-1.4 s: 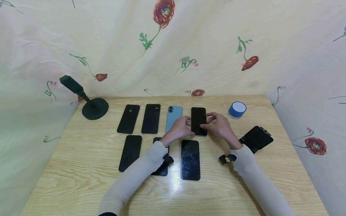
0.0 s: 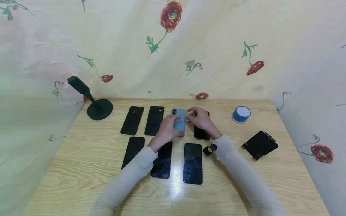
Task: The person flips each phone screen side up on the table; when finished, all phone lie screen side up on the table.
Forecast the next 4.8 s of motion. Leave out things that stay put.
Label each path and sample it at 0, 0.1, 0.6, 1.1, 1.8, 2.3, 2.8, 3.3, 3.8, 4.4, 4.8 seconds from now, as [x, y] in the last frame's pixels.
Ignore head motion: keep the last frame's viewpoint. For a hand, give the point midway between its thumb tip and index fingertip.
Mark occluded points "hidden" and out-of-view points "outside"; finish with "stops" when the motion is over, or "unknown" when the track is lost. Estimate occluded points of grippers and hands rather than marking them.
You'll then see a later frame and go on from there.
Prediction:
left hand: [188, 124] [188, 125] [190, 128] [191, 130] [190, 130] [189, 129] [191, 127] [190, 122] [189, 120] [185, 120] [181, 120]
right hand: [192, 113] [192, 113] [190, 113] [190, 113] [190, 113] [190, 114] [191, 112] [193, 111] [189, 117] [189, 120] [188, 122]

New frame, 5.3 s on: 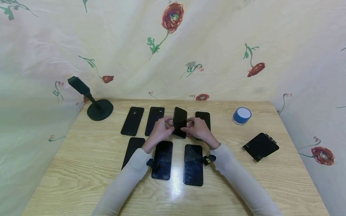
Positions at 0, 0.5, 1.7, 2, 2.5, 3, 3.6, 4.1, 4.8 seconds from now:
left hand: [180, 123] [180, 125] [181, 127] [179, 127] [169, 125] [166, 127] stops
right hand: [190, 124] [191, 125] [190, 124] [185, 123] [175, 119] [171, 115] stops

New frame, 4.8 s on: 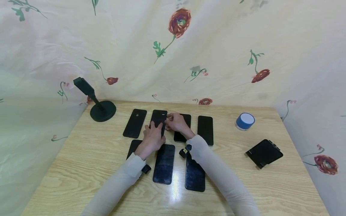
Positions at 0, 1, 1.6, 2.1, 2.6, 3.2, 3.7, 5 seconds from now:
left hand: [169, 130] [168, 128] [167, 125] [165, 124] [162, 124] [156, 124] [156, 126] [158, 129]
right hand: [171, 118] [172, 117] [169, 119] [168, 123] [167, 124] stops

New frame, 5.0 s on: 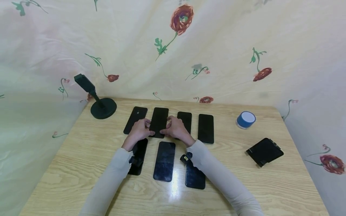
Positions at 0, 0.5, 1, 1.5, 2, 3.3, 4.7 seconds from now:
left hand: [158, 127] [156, 126] [147, 125] [143, 124] [143, 125] [142, 126] [141, 120]
right hand: [169, 125] [164, 122] [156, 120] [152, 118] [149, 117] [148, 117] [147, 112]

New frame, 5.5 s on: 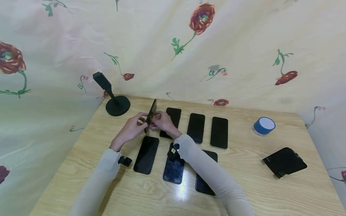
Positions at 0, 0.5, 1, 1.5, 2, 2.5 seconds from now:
left hand: [154, 119] [150, 117] [148, 117] [146, 119] [146, 120] [148, 122]

